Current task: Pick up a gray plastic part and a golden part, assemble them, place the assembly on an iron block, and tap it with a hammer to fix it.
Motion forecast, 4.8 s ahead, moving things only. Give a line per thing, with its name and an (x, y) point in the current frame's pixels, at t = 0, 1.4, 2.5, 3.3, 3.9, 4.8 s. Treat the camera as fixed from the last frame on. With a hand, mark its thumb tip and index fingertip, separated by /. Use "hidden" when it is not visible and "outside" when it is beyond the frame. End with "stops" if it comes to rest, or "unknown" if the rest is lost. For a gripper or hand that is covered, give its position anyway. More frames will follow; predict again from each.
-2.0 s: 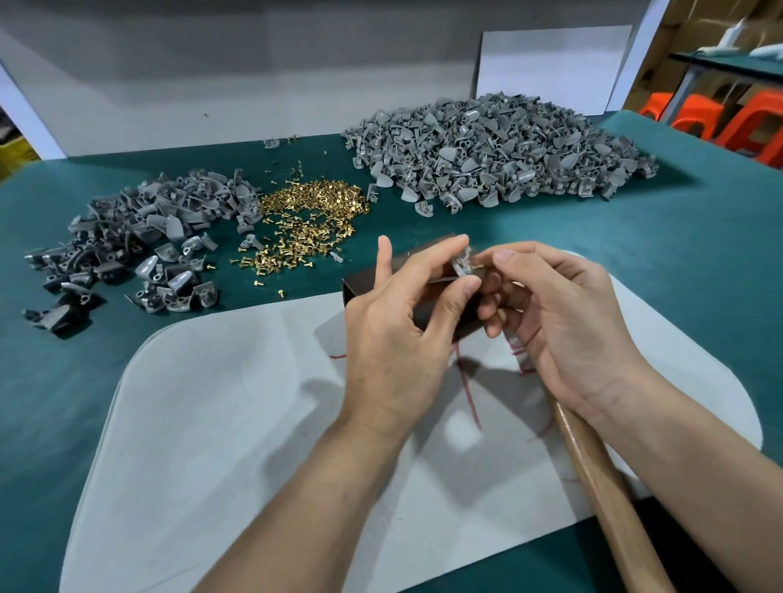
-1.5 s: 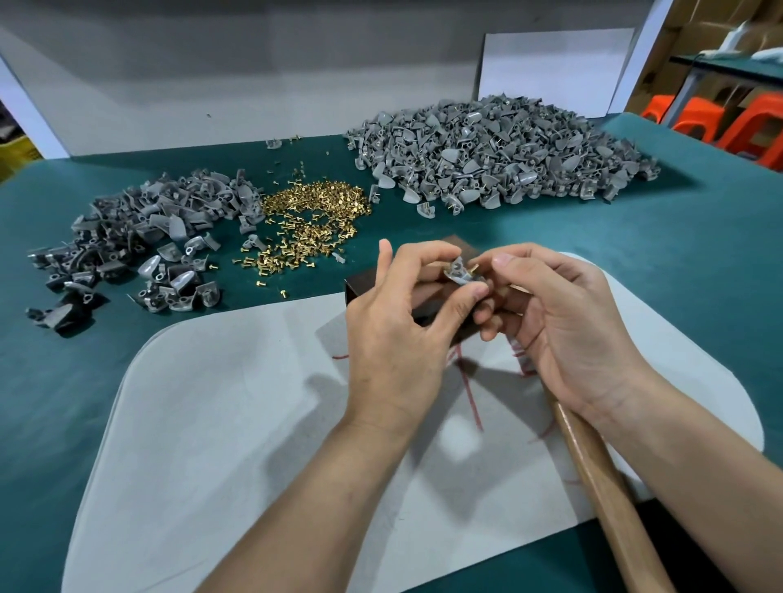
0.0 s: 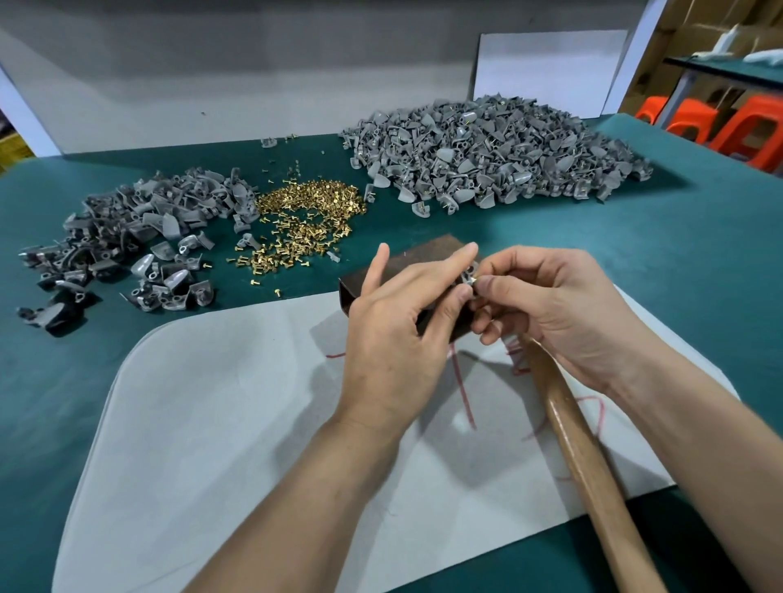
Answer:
hammer with wooden handle: (565, 416) (565, 416) (643, 429) (626, 409) (617, 408) (626, 392)
gray plastic part: (469, 278) (447, 269) (418, 282) stops
small golden rivet: (473, 281) (455, 270) (414, 277) stops
left hand: (464, 282)/(469, 238) (452, 281)/(454, 252) (405, 284)/(412, 275) (406, 284)/(411, 274) (408, 284)/(410, 277) (405, 282)/(410, 281)
right hand: (471, 284)/(471, 288) (490, 265)/(492, 275) (472, 294)/(490, 266) (468, 258)/(484, 283) (434, 241)/(474, 279) (443, 216)/(473, 265)

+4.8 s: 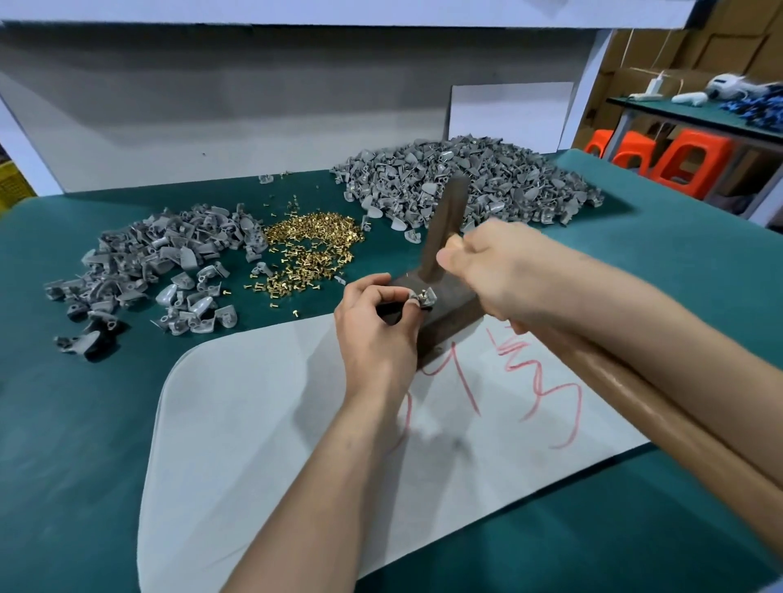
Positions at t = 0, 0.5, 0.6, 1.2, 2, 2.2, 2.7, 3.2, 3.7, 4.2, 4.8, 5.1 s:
hammer with wooden handle: (593, 366) (596, 362) (590, 369) (557, 384) (555, 401) stops
small golden rivet: (422, 293) (421, 293) (422, 293) (426, 292) (432, 291) (433, 294) (437, 300) hidden hidden hidden hidden hidden
left hand: (411, 298)/(416, 297) (411, 297)/(414, 295) (411, 298)/(415, 294) (421, 296)/(424, 295) (421, 294)/(428, 296) (425, 298)/(433, 302) (421, 294)/(435, 305) (430, 293)/(440, 305) (423, 294)/(438, 307) (405, 278)/(425, 298) (297, 308)/(302, 304) (240, 285)/(257, 282)
right hand: (445, 243)/(473, 280) (440, 246)/(467, 281) (438, 248)/(463, 282) (507, 266)/(500, 287) (438, 311)/(445, 286) (433, 320)/(442, 301) (435, 313)/(443, 300) (434, 312)/(439, 301) (431, 310)/(442, 302) (425, 310)/(445, 303) (411, 301)/(423, 259) (413, 299)/(424, 264)

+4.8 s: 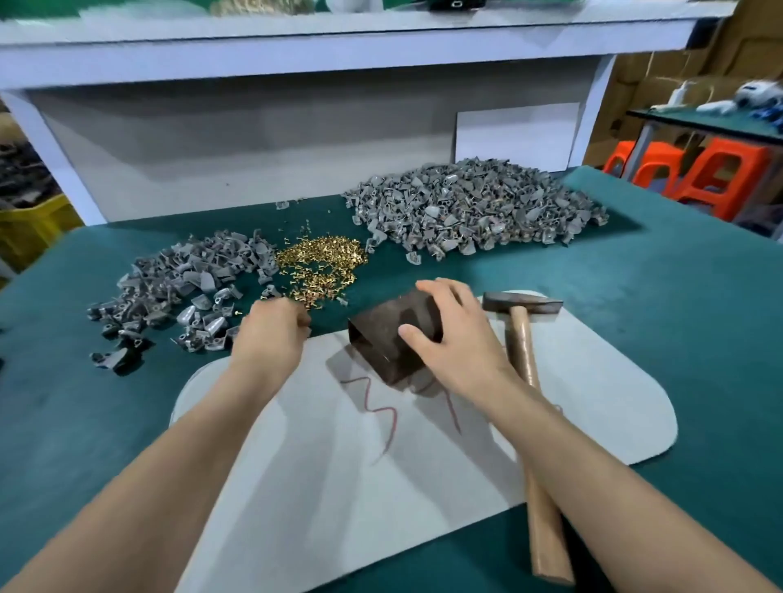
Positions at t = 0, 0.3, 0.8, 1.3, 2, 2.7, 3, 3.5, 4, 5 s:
small golden rivet: hidden hidden hidden hidden (401, 312) hidden hidden hidden (504, 401) hidden
left hand: (300, 327)/(306, 323) (249, 306)/(264, 304) (250, 301)/(262, 293) (395, 321)/(414, 293) (392, 310)/(374, 261) (403, 324)/(392, 274) (398, 321)/(390, 272) (402, 323)/(398, 297) (412, 323)/(416, 298) (408, 323)/(410, 320)
right hand: (401, 322)/(414, 281) (402, 320)/(415, 287) (404, 318)/(411, 294) (414, 312)/(415, 287) (407, 308)/(406, 294) (411, 318)/(406, 304) (409, 319)/(403, 308) (421, 321)/(423, 316) (462, 310)/(459, 317) (446, 408)/(455, 396)

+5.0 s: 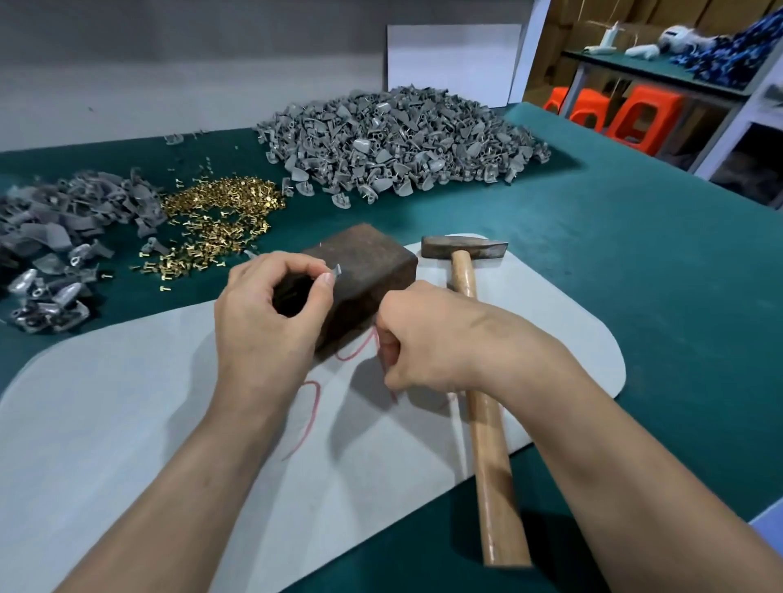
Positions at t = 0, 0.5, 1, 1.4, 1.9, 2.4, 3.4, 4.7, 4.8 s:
gray plastic part: (334, 271) (335, 269) (342, 270) (332, 271) (329, 269) (337, 268) (337, 253) (327, 253) (328, 253)
left hand: (328, 276)/(331, 273) (327, 279)/(340, 266) (348, 282)/(346, 278) (339, 275)/(333, 263) (325, 275)/(325, 270) (328, 275)/(329, 262) (337, 272)/(326, 233) stops
right hand: (380, 376)/(390, 361) (351, 351)/(350, 345) (346, 271)/(335, 265) (336, 265)/(335, 261) (331, 265)/(330, 265) (345, 256)/(344, 262) (342, 250)/(344, 259) stops

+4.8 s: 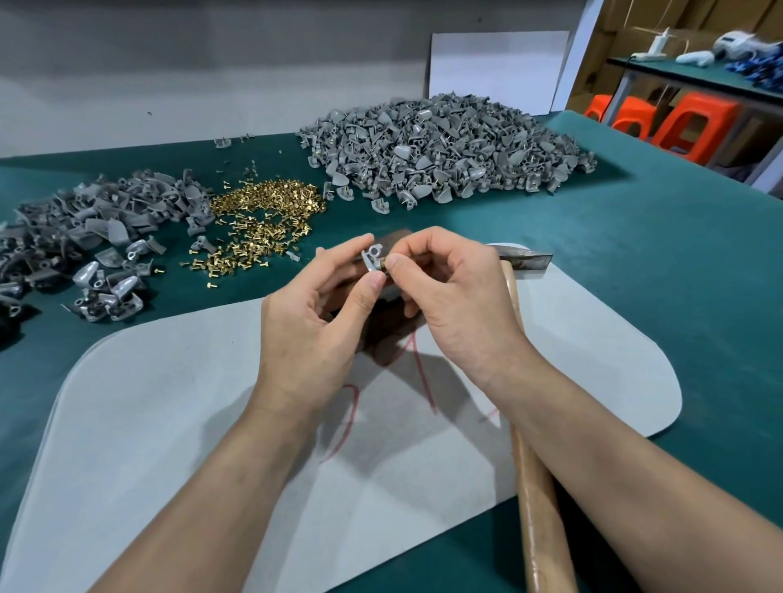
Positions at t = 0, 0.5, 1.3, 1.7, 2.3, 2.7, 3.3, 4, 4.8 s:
right hand: (384, 259)/(387, 268) (385, 262)/(388, 270) (383, 268)/(389, 277) stops

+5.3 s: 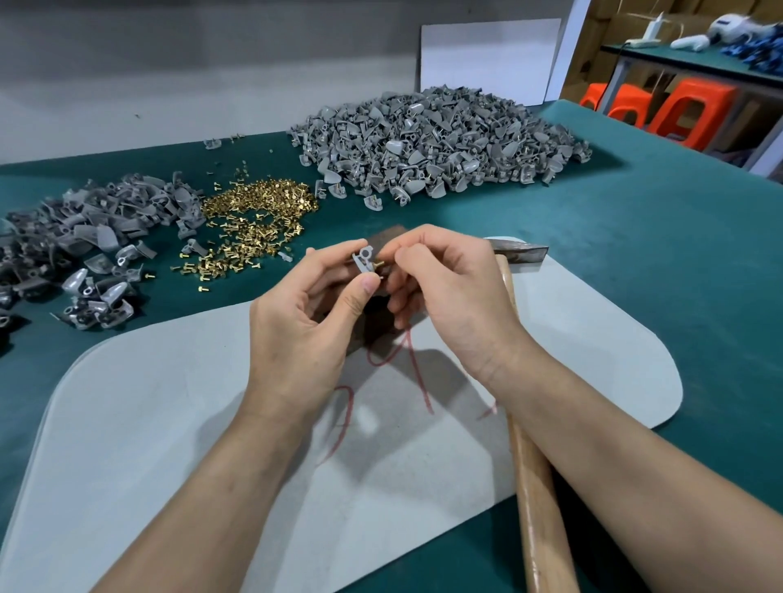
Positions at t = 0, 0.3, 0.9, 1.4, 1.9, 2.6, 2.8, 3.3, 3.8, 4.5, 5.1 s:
hammer with wooden handle: (520, 405) (519, 396) (562, 350) (561, 358) (530, 366) (535, 353) (527, 375) (537, 357) (542, 353) (519, 377) (501, 391)
gray plastic part: (365, 259) (324, 255) (345, 280) stops
small golden rivet: (379, 264) (333, 250) (347, 272) (344, 269) (344, 275) (344, 269) hidden hidden hidden (346, 272) (345, 270)
left hand: (379, 277)/(373, 240) (344, 266)/(324, 250) (337, 279)/(331, 253) (333, 280)/(332, 274) (333, 278)/(331, 276) (333, 279)/(328, 283) (335, 279)/(328, 284) (333, 281)/(330, 286) (334, 278)/(335, 284) (338, 279)/(337, 284) (333, 274)/(340, 286)
right hand: (394, 260)/(375, 264) (448, 262)/(494, 279) (481, 236)/(487, 205) (358, 210)/(386, 243) (349, 223)/(376, 262) (344, 205)/(374, 237) (346, 219)/(374, 248) (339, 211)/(367, 240) (353, 208)/(384, 240) (453, 189)/(428, 218) (458, 240)/(454, 272)

